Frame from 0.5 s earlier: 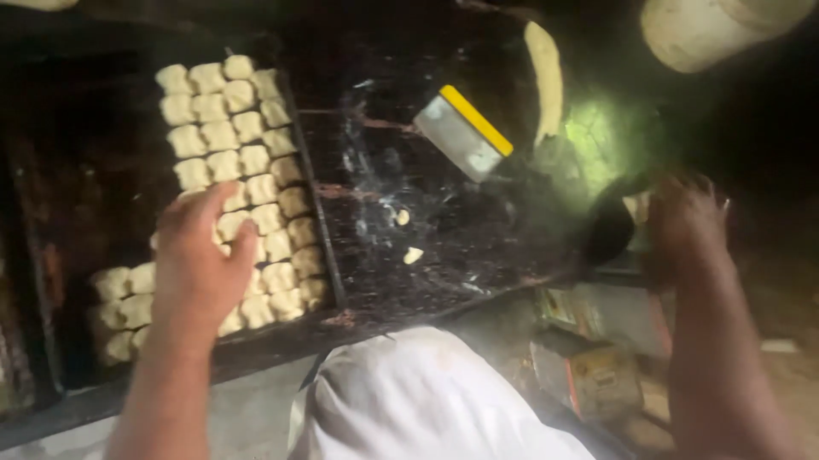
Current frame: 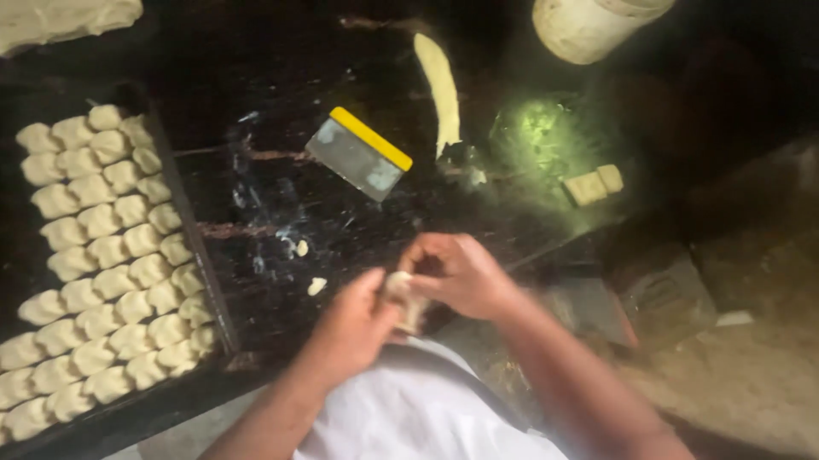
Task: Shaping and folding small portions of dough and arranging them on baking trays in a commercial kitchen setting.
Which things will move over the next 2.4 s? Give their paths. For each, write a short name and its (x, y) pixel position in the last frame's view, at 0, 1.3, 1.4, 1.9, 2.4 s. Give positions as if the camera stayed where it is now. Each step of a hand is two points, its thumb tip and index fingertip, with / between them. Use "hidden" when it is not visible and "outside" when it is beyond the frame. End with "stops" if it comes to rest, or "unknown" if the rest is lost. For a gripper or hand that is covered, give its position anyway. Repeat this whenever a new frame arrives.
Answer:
small pale dough piece: (404, 299) (343, 286) (318, 283) (302, 290) (256, 305)
left hand: (397, 305)/(400, 281) (331, 307)/(317, 307) (322, 310)/(309, 309) (312, 316)/(292, 281) (252, 314)/(256, 293)
right hand: (409, 290)/(410, 274) (378, 260)/(384, 250) (407, 237)/(411, 227) (310, 267)/(308, 257) (287, 308)/(274, 309)

